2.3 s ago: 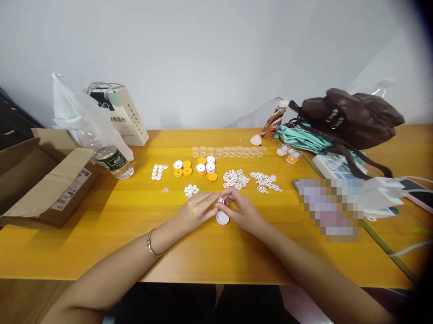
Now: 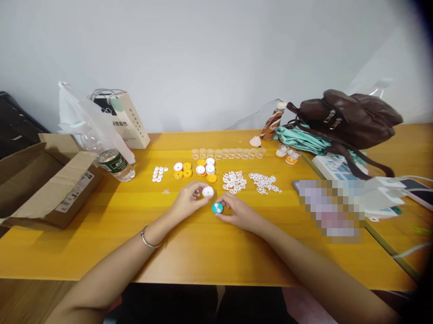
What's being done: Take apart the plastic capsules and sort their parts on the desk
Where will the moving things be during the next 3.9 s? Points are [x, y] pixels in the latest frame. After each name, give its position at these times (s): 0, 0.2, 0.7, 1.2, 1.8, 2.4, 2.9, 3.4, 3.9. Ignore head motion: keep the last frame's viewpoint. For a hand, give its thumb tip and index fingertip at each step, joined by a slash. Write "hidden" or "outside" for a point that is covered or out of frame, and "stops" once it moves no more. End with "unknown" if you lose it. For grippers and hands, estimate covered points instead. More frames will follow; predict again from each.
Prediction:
white round capsule cover: [208, 192] [202, 181] [202, 180] stops
left hand: [209, 196]/[210, 189] [204, 185]/[205, 177] [203, 184]/[203, 176] [211, 196]/[217, 192] [217, 209]/[220, 208] [214, 210]/[214, 212] [212, 212]/[214, 211] [203, 196]/[203, 197] [196, 194]/[194, 196]

